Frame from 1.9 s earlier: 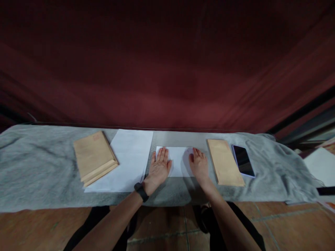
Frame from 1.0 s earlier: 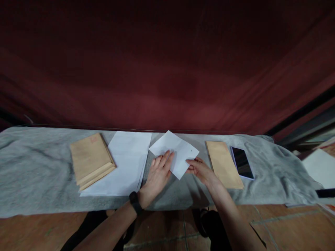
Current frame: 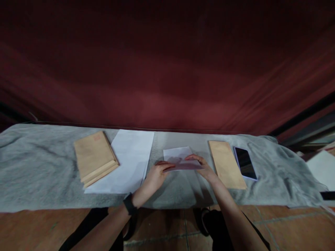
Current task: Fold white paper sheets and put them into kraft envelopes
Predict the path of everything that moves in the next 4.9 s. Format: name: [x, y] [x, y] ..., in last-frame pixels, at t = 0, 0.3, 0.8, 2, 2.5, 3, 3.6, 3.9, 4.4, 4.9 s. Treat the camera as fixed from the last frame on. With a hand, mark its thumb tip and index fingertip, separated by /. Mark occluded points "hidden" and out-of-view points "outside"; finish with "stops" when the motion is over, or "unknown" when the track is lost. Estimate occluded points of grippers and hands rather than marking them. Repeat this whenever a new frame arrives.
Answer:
left hand: [172, 170]/[176, 168] [169, 165]/[169, 167] [168, 164]/[162, 148] [176, 175]/[179, 163] [173, 170]/[169, 157] [169, 168]/[167, 156] [176, 169]/[177, 157] [179, 169]/[181, 157] [177, 165]/[179, 155] [173, 164]/[173, 153]
right hand: [189, 164]/[187, 160] [188, 165]/[188, 164] [190, 165]/[193, 172] [179, 170]/[178, 160] [183, 168]/[186, 157] [186, 169]/[192, 158] [188, 168]/[193, 158] [185, 165]/[186, 156] [181, 164]/[181, 155] [184, 165]/[185, 155]

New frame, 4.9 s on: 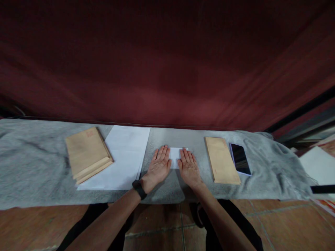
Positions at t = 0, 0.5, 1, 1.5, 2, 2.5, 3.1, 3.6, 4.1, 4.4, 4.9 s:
left hand: [169, 161]/[169, 150] [166, 160]/[165, 150] [179, 163]/[180, 153] [176, 165]/[179, 153] [178, 166]/[179, 154] [176, 167]/[175, 156] [170, 171]/[164, 157] [172, 170]/[174, 158] [170, 161]/[168, 150] [171, 160]/[168, 149] [171, 167]/[171, 156]
right hand: [180, 161]/[181, 151] [181, 162]/[183, 152] [183, 163]/[183, 152] [177, 160]/[178, 151] [178, 161]/[178, 152] [179, 161]/[179, 151] [183, 163]/[188, 153] [175, 163]/[175, 153] [176, 162]/[178, 151] [180, 161]/[184, 151] [187, 160]/[188, 151]

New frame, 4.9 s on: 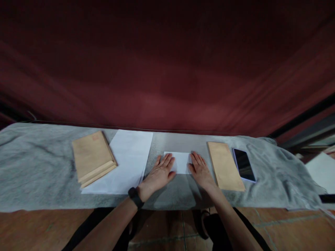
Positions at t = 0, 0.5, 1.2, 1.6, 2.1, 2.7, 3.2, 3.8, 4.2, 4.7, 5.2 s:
left hand: [174, 172]/[174, 160] [169, 172]/[175, 166] [169, 155]/[168, 150] [165, 161]/[171, 152] [186, 182]/[187, 167] [186, 184]/[188, 173] [186, 187]/[187, 172] [186, 185]/[184, 169] [185, 184]/[183, 168] [181, 180]/[176, 163] [172, 171]/[168, 158]
right hand: [190, 165]/[191, 155] [191, 166]/[188, 157] [192, 160]/[190, 164] [191, 166]/[191, 169] [192, 167]/[192, 170] [178, 168]/[174, 162] [179, 167]/[177, 159] [182, 168]/[180, 158] [183, 169]/[182, 159] [187, 169]/[188, 157] [189, 168]/[191, 158]

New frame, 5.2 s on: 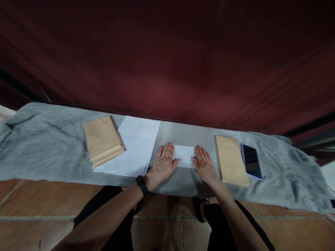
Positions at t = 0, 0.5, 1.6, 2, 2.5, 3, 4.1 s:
left hand: [177, 160]/[173, 147] [184, 161]/[185, 149] [176, 157]/[175, 146] [173, 156]/[171, 145] [182, 159]/[183, 148] [178, 158]/[176, 146] [183, 164]/[181, 151]
right hand: [194, 159]/[196, 149] [187, 157]/[187, 147] [190, 157]/[191, 147] [193, 157]/[195, 148] [187, 159]/[186, 149] [191, 158]/[194, 148] [187, 160]/[189, 148]

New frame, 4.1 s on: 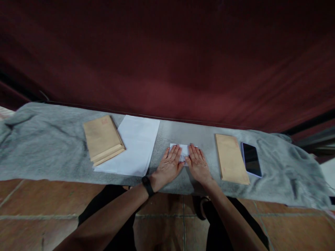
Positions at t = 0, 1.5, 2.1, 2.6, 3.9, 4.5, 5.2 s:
left hand: [183, 163]/[181, 150] [185, 163]/[186, 150] [188, 159]/[186, 148] [182, 159]/[188, 146] [176, 154]/[172, 143] [181, 160]/[182, 147] [183, 169]/[179, 153]
right hand: [187, 159]/[189, 147] [193, 160]/[189, 161] [202, 164]/[193, 162] [182, 156]/[183, 146] [194, 156]/[201, 147] [197, 157]/[201, 147] [189, 163]/[195, 151]

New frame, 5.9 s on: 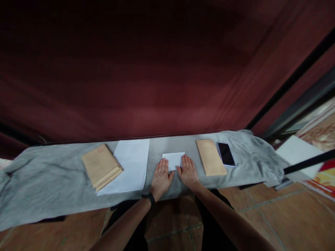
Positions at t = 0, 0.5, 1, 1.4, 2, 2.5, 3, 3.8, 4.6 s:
left hand: [172, 173]/[168, 161] [172, 173]/[167, 162] [170, 173]/[168, 163] [169, 173]/[168, 163] [169, 173]/[167, 163] [168, 172]/[168, 164] [178, 165]/[173, 156] [171, 166]/[170, 157] [176, 181]/[178, 170]
right hand: [178, 167]/[183, 157] [178, 167]/[183, 158] [179, 167]/[184, 157] [179, 167]/[183, 157] [179, 167]/[182, 157] [172, 166]/[174, 157] [181, 165]/[181, 156] [174, 165]/[174, 156] [181, 167]/[183, 158]

